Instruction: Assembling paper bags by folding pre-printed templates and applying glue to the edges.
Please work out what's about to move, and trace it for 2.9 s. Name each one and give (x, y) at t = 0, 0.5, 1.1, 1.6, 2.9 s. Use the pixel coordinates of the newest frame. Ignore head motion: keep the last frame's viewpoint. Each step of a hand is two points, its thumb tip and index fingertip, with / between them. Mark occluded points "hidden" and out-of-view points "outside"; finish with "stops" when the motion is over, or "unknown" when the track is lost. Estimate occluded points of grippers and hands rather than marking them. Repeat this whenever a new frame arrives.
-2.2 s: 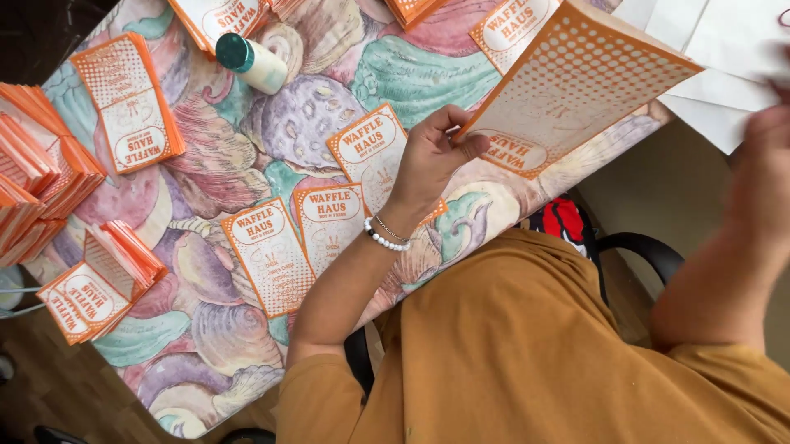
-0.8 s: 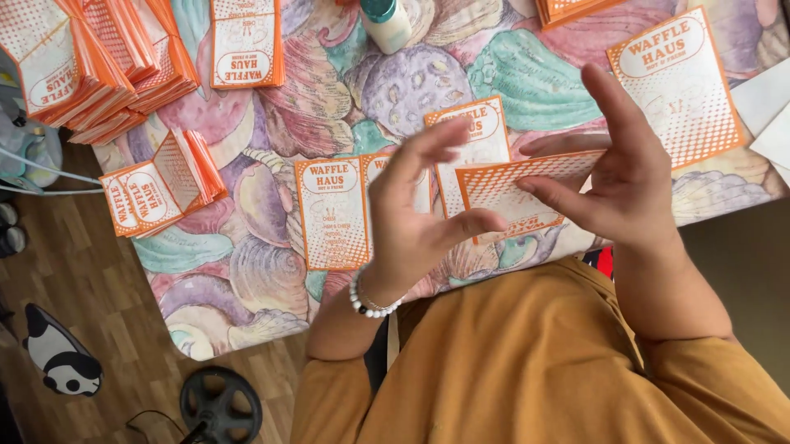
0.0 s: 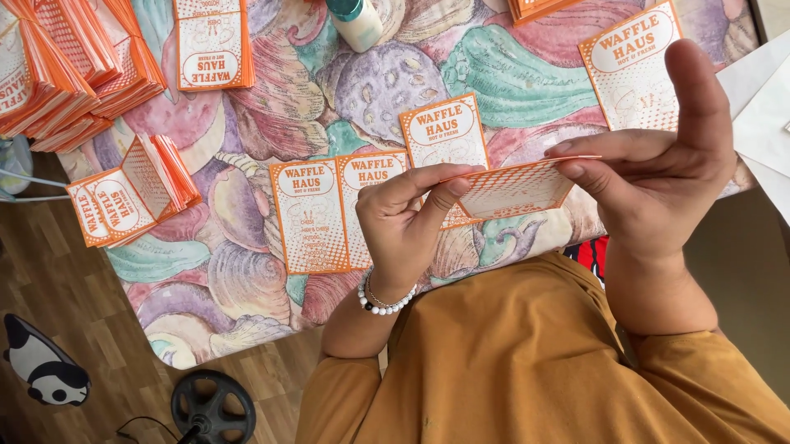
orange and white Waffle Haus paper bag: (518, 189) (511, 187) (514, 187) (509, 163) (544, 168)
left hand: (462, 180)/(460, 168) (460, 176)/(458, 169) (462, 180)/(463, 172) (416, 201)/(417, 132) (448, 154)/(443, 153)
right hand: (568, 162)/(690, 58) (564, 154)/(675, 45) (555, 137)/(678, 20) (579, 170)/(656, 55) (658, 104)/(692, 50)

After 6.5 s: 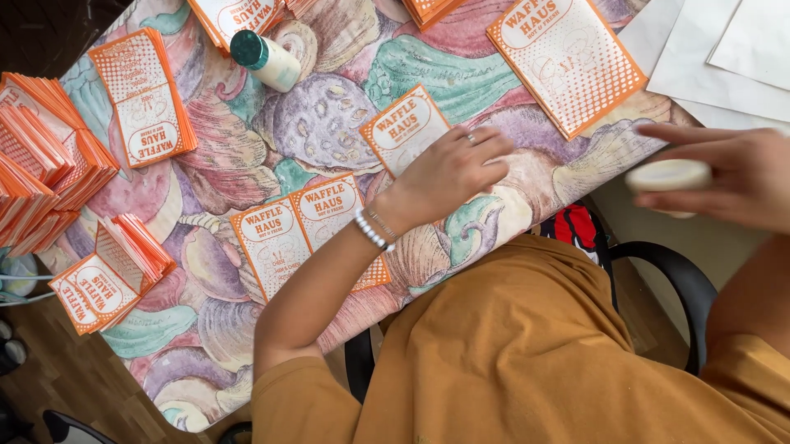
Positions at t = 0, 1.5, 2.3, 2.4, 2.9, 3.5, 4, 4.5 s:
folded Waffle Haus bag template: (413, 138) (440, 119) (396, 159) (394, 160) (435, 100) (461, 91) (460, 101) (460, 106)
white glue bottle with red nozzle: (668, 180) (650, 189) (558, 188) (523, 176) (545, 86) (609, 64) (533, 151) (512, 166)
left hand: (490, 185)/(493, 177) (542, 157)/(529, 147) (477, 173)/(469, 176) (473, 173)/(469, 178) (457, 192)/(447, 193) (462, 148)/(485, 116) (470, 155)/(485, 113) (466, 179)/(485, 130)
right hand: (654, 207)/(652, 170) (635, 216)/(623, 178) (550, 192)/(530, 180) (514, 177)/(490, 156) (529, 69)/(537, 63) (634, 24)/(629, 30) (501, 161)/(539, 153) (480, 177)/(512, 147)

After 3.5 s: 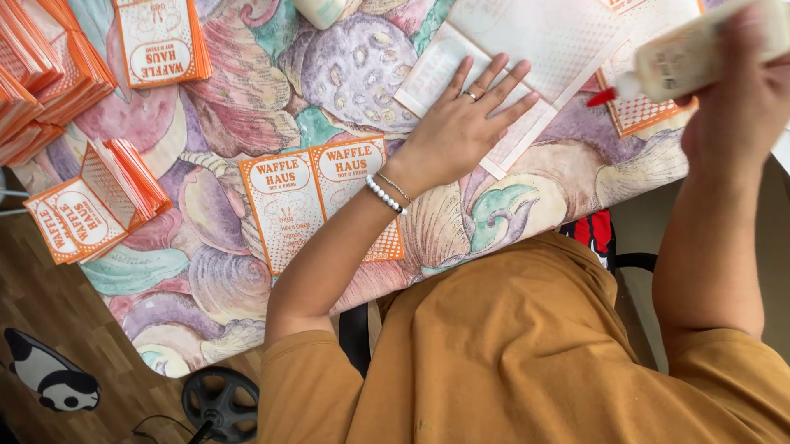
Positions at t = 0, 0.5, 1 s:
folded Waffle Haus bag template: (518, 62) (515, 73) (513, 79)
white glue bottle with red nozzle: (691, 58) (584, 143) (558, 155)
left hand: (506, 126)/(538, 95) (512, 136)/(540, 91) (502, 161)/(534, 111)
right hand: (739, 15)/(724, 22) (546, 148)/(591, 146) (520, 162)/(563, 135)

